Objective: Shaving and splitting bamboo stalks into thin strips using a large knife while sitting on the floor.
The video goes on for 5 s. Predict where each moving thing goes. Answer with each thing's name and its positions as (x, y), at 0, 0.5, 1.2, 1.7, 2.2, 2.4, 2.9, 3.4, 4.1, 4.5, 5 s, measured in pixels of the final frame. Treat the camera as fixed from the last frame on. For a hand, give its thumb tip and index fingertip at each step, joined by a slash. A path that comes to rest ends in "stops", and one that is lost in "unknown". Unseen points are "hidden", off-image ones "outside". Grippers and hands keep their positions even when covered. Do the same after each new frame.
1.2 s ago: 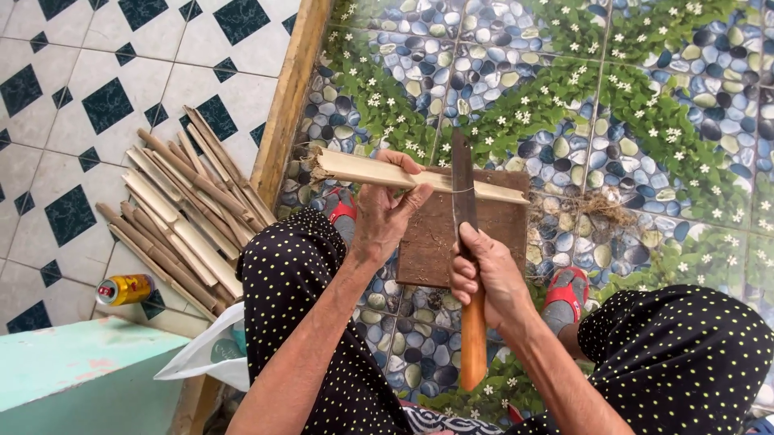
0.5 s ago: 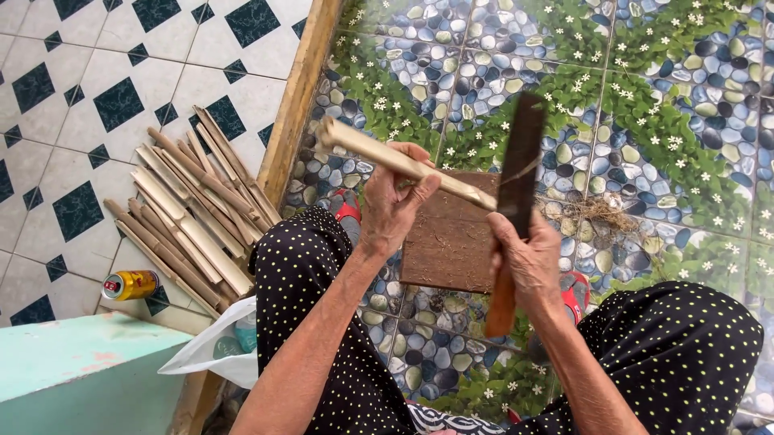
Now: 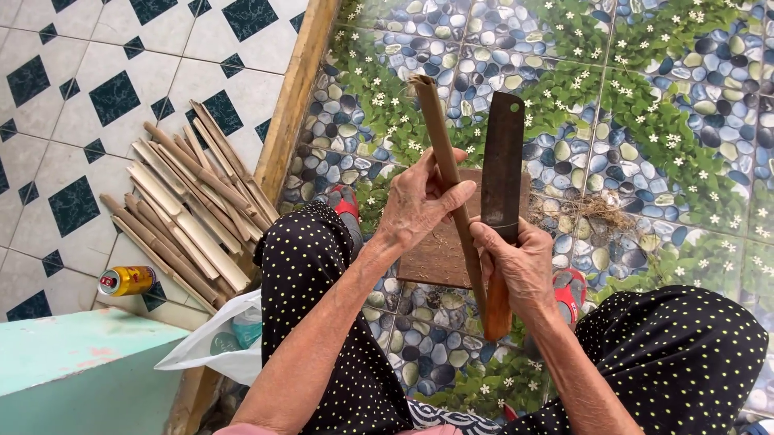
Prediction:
split bamboo strip: (457, 205) (507, 207) (570, 223) (464, 226) (456, 229) (453, 224) (455, 233) (470, 253) (453, 224) (480, 251) (449, 221)
large knife with wooden handle: (499, 217) (546, 213) (686, 194) (546, 202) (567, 192) (536, 215) (580, 182) (650, 167) (554, 197) (652, 160) (520, 213)
left hand: (470, 186)/(458, 158) (522, 193)/(505, 191) (528, 278)/(560, 209) (489, 220)/(493, 179) (478, 224)/(493, 183) (474, 221)/(486, 179) (477, 236)/(494, 191) (486, 268)/(514, 213) (470, 228)/(473, 178) (486, 267)/(505, 213) (471, 206)/(487, 179)
right hand: (473, 227)/(477, 223) (526, 207)/(528, 209) (649, 177)/(659, 184) (527, 210)/(539, 170) (562, 194)/(567, 157) (524, 220)/(524, 180) (566, 180)/(575, 146) (648, 160)/(662, 133) (543, 196)/(548, 163) (645, 161)/(659, 135) (514, 224)/(516, 184)

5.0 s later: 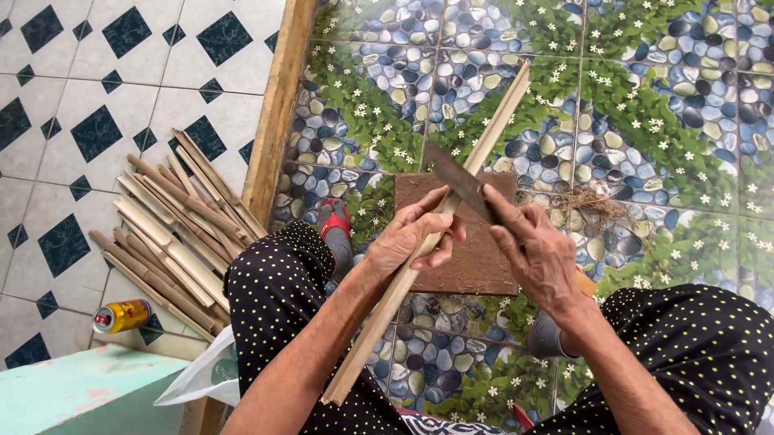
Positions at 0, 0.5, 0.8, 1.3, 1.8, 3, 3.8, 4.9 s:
split bamboo strip: (432, 236) (451, 267) (441, 239) (445, 244) (453, 214) (457, 255) (431, 232) (453, 250)
large knife with wooden handle: (503, 220) (606, 156) (550, 184) (555, 181) (582, 185) (621, 166) (503, 234) (577, 176)
left hand: (451, 219)/(466, 190) (473, 257)/(494, 219) (455, 215)/(470, 195) (457, 230)/(477, 210) (451, 218)/(464, 201) (472, 265)/(490, 212) (447, 223)/(454, 184) (467, 255)/(489, 202)
right hand: (498, 231)/(497, 191) (599, 162)/(607, 128) (547, 189)/(550, 156) (547, 182)/(548, 149) (565, 176)/(567, 144) (601, 158)/(621, 125) (488, 241)/(485, 201) (566, 175)/(575, 142)

